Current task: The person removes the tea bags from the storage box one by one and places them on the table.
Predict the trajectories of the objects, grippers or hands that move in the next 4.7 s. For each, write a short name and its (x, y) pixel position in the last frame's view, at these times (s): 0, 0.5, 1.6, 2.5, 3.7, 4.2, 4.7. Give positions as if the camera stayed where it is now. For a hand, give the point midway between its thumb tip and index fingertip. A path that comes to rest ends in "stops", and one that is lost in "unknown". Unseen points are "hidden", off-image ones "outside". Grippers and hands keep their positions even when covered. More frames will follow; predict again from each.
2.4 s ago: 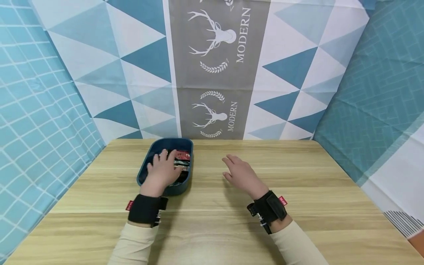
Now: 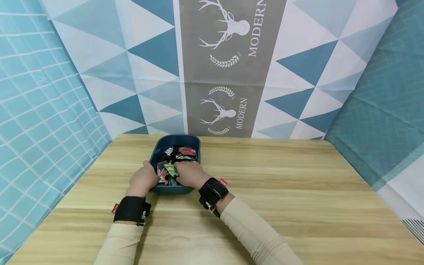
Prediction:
light green and black tea bag: (171, 169) (174, 166) (182, 151) (211, 140) (210, 146) stops
right hand: (170, 173) (171, 167) (180, 149) (215, 145) (211, 150) (210, 153) (208, 152)

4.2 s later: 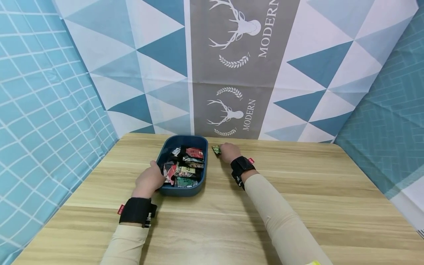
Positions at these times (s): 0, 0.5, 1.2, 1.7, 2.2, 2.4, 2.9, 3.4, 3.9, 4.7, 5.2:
red and black tea bag: (193, 152) (193, 152) (193, 152) (193, 152) (193, 152) (188, 151) (187, 152) (187, 152) (187, 151) (186, 146) (193, 143)
right hand: (217, 154) (214, 153) (213, 147) (200, 144) (189, 150) (188, 155) (188, 158) (188, 158) (186, 154) (187, 144) (197, 142)

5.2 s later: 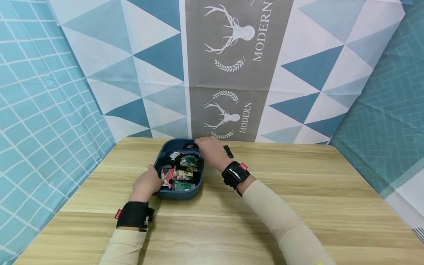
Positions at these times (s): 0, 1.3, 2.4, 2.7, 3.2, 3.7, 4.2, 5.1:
red and black tea bag: (190, 146) (232, 146) (240, 153) (240, 154) (240, 154) (237, 154) (245, 155) (245, 155)
right hand: (194, 144) (238, 148) (242, 155) (242, 158) (243, 160) (238, 159) (220, 154) (190, 156)

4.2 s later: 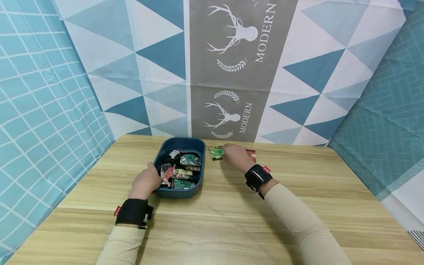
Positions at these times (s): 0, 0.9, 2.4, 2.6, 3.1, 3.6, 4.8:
teal and black tea bag: (190, 159) (190, 159) (184, 159) (183, 159) (182, 158) (182, 155) (193, 142)
right hand: (220, 154) (190, 155) (183, 163) (182, 163) (180, 160) (179, 156) (195, 142)

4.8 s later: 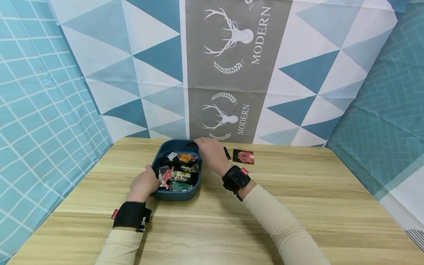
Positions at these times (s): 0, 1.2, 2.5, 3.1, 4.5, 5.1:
teal and black tea bag: (191, 144) (242, 144) (261, 155) (261, 158) (267, 159) (267, 159)
right hand: (193, 144) (246, 147) (262, 158) (261, 161) (241, 155) (210, 162)

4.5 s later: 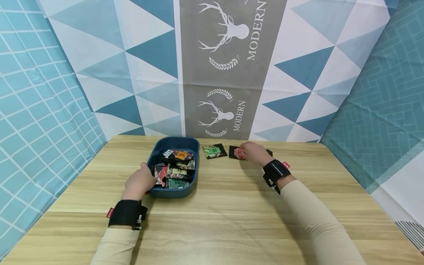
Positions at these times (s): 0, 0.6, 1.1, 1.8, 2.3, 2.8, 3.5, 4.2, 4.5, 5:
pale yellow and black tea bag: (178, 173) (178, 173) (178, 173) (178, 173) (171, 171) (169, 164) (168, 161) (177, 155) (192, 153) (217, 149)
right hand: (237, 152) (206, 159) (185, 164) (170, 176) (170, 174) (170, 170) (168, 166) (179, 154) (194, 151) (219, 152)

